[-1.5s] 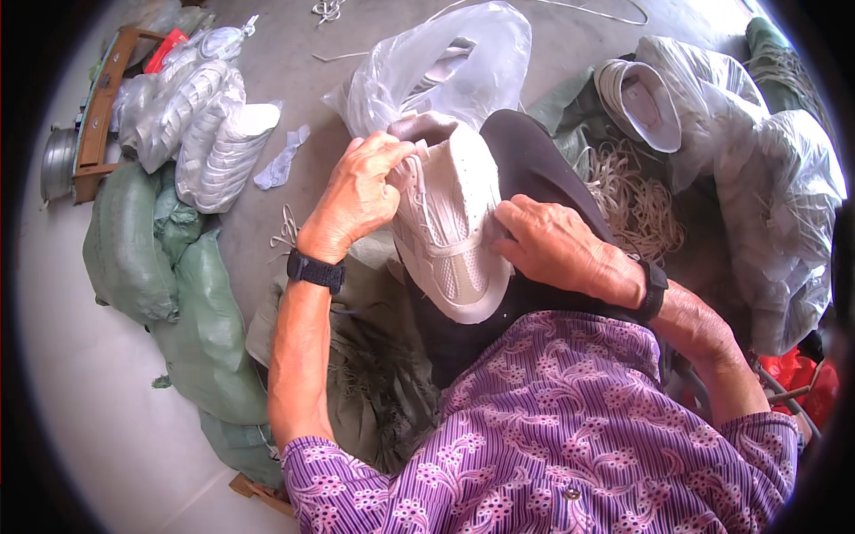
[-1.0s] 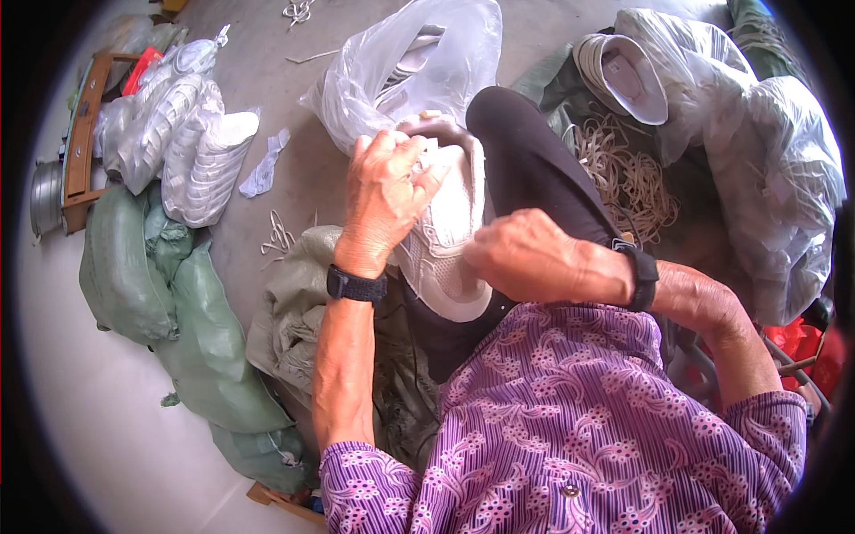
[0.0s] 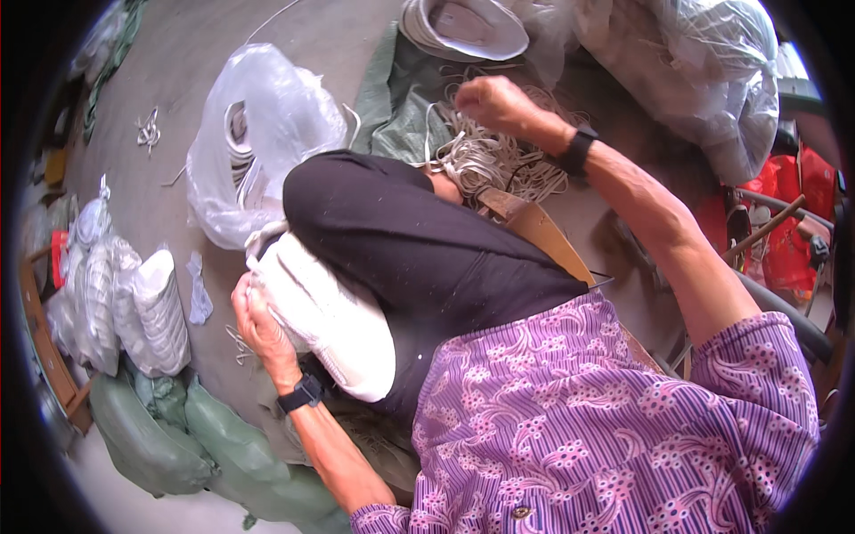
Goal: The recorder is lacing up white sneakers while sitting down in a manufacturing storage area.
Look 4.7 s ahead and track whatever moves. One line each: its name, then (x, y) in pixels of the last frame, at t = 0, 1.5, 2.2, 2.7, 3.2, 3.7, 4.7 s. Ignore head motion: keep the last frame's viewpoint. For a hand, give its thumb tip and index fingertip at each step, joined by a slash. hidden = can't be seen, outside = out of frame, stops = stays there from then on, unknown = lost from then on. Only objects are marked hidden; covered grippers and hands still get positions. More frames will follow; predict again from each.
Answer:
flat white shoelace: hidden (520, 29) (357, 265) (407, 285) (341, 347) (312, 367) (345, 318)
left hand: (251, 293)/(253, 275) (230, 289)/(221, 277) (115, 329)/(121, 319) (179, 467)/(188, 475) (304, 389)/(302, 398) (288, 396)/(301, 409) (313, 323)/(312, 328)
right hand: (464, 109)/(459, 106) outside (524, 219)/(502, 213) (716, 4)/outside (384, 287)/(317, 256) (339, 345)/(340, 333) (345, 292)/(350, 284)

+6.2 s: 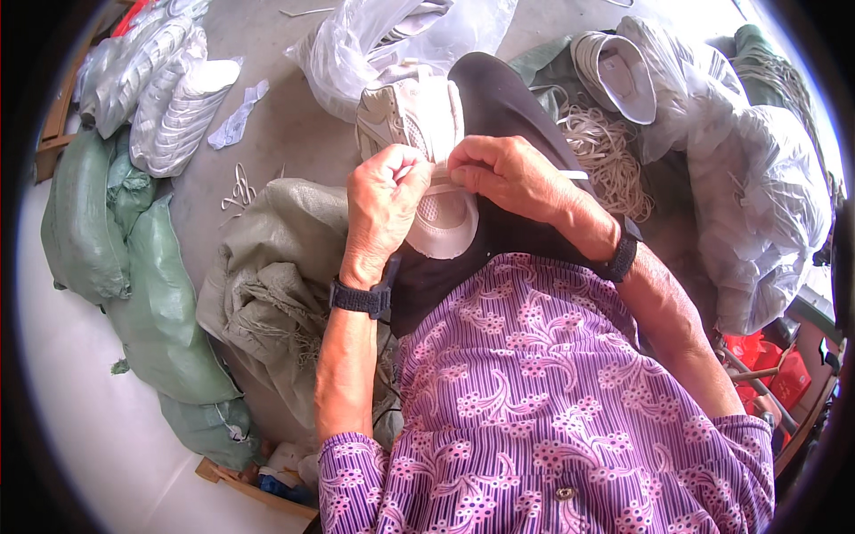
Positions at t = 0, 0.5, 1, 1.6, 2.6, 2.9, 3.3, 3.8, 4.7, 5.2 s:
white sneaker: (427, 158) (424, 153) (425, 147) (410, 135) (415, 150) stops
flat white shoelace: (441, 184) (435, 173) (437, 167) (478, 142) (424, 166) (416, 157) (430, 155) (401, 175) (419, 142) (423, 150)
left hand: (428, 165)/(423, 172) (411, 153)/(406, 155) (418, 153)/(413, 145) (462, 177)/(459, 163) (116, 373)/(118, 377) (128, 388)/(134, 398) (136, 441)/(140, 453) (130, 458)/(126, 459) (168, 267)/(163, 249) (330, 144)/(341, 147)
right hand: (459, 171)/(456, 166) (456, 154)/(455, 145) (448, 143)/(449, 137) (540, 119)/(546, 116) (743, 161)/(744, 152) (805, 220)/(806, 217) (806, 250)/(805, 243) (613, 45)/(603, 38) (622, 94)/(617, 81) (463, 146)/(473, 146)

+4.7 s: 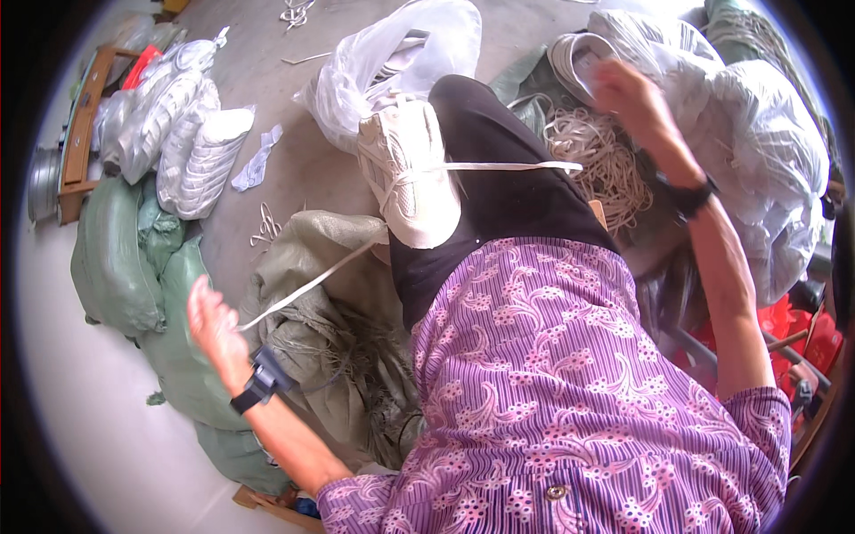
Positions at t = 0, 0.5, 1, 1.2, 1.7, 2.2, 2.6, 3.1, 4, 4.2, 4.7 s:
white sneaker: (410, 171) (410, 171) (415, 174) (414, 176) (413, 174) (416, 173) (416, 174) (402, 186) (394, 192) (396, 190) (410, 181)
flat white shoelace: (421, 168) (421, 173) (418, 173) (417, 174) (419, 175) (424, 173) (427, 171) (418, 181) (408, 181) stops
left hand: (206, 290)/(200, 276) (341, 176)/(351, 178) (374, 181)/(376, 185) (377, 178)/(378, 180) (388, 178)/(390, 186) (400, 166)/(393, 170) (392, 165)/(399, 132) (393, 174)/(395, 155) (402, 188)/(394, 177) stops
right hand: (593, 91)/(587, 80) (457, 165)/(465, 164) (448, 159)/(447, 155) (439, 158)/(432, 151) (442, 165)/(438, 159) (438, 162)/(435, 158) (438, 155)/(429, 149) (430, 146)/(419, 143) (407, 172)/(403, 172) stops

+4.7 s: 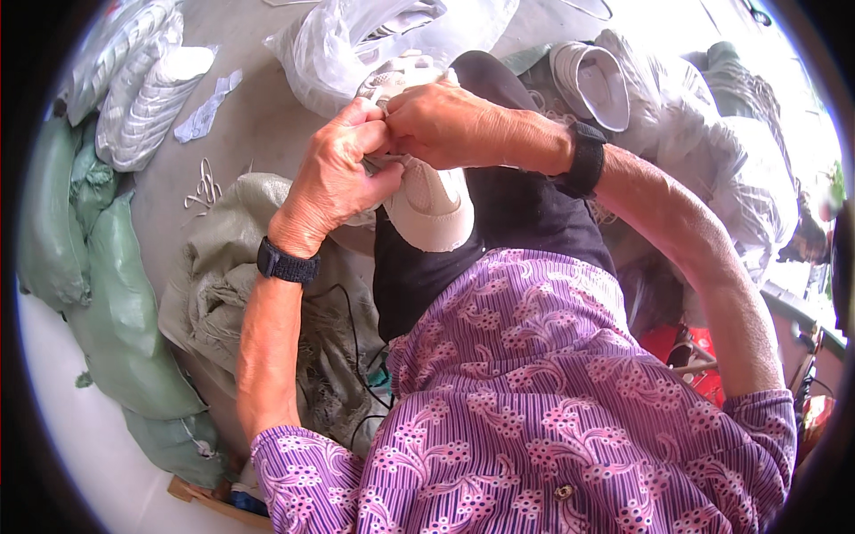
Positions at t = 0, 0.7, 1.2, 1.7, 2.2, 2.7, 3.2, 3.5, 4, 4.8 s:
white sneaker: (419, 160) (426, 162) (423, 149) (421, 158) (417, 155) (409, 156) (405, 153) (406, 160) (400, 157) (408, 155)
flat white shoelace: (401, 155) (445, 154) (440, 147) (434, 146) (432, 143) (430, 153) (426, 154) (427, 163) (429, 163) (438, 168)
left hand: (393, 162)/(389, 147) (396, 156)/(392, 152) (442, 139)/(434, 133) (434, 141)/(433, 148) (433, 134)/(430, 137) (432, 156)/(417, 151) (412, 147)/(411, 137) (412, 161)/(406, 157) (415, 149)/(414, 148) (430, 145)/(429, 146)
right hand: (405, 150)/(396, 148) (423, 73)/(417, 65) (456, 155)/(457, 153) (448, 151)/(446, 146) (451, 159)/(446, 143) (448, 170)/(447, 151) (444, 164)/(449, 152) (445, 169)/(450, 160) (442, 177)/(451, 180) (448, 163)/(437, 133)

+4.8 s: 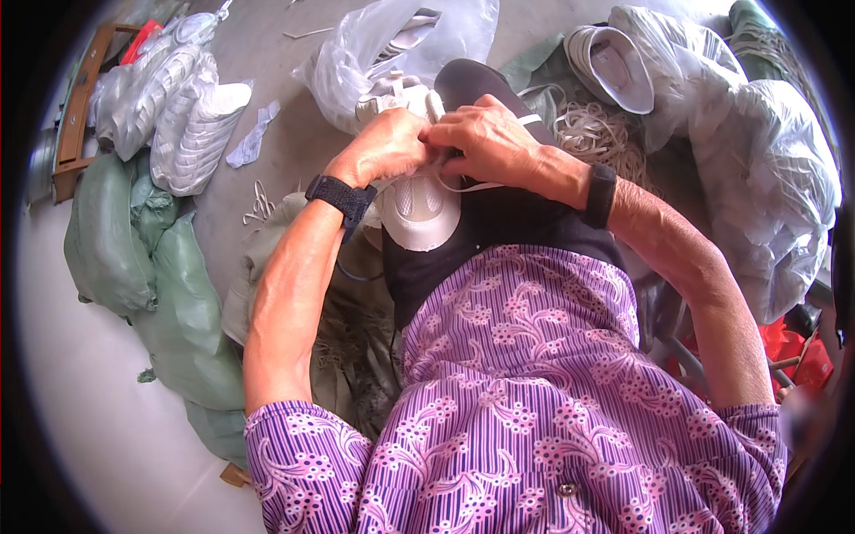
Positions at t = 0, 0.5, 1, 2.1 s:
flat white shoelace: (441, 176) (427, 152) (437, 153) (432, 160)
left hand: (430, 156)/(432, 157) (406, 106)/(404, 106) (404, 131)/(398, 118) (406, 125)/(404, 126)
right hand: (450, 171)/(435, 144) (436, 142)/(443, 138) (415, 112)/(417, 110) (405, 113)/(403, 113)

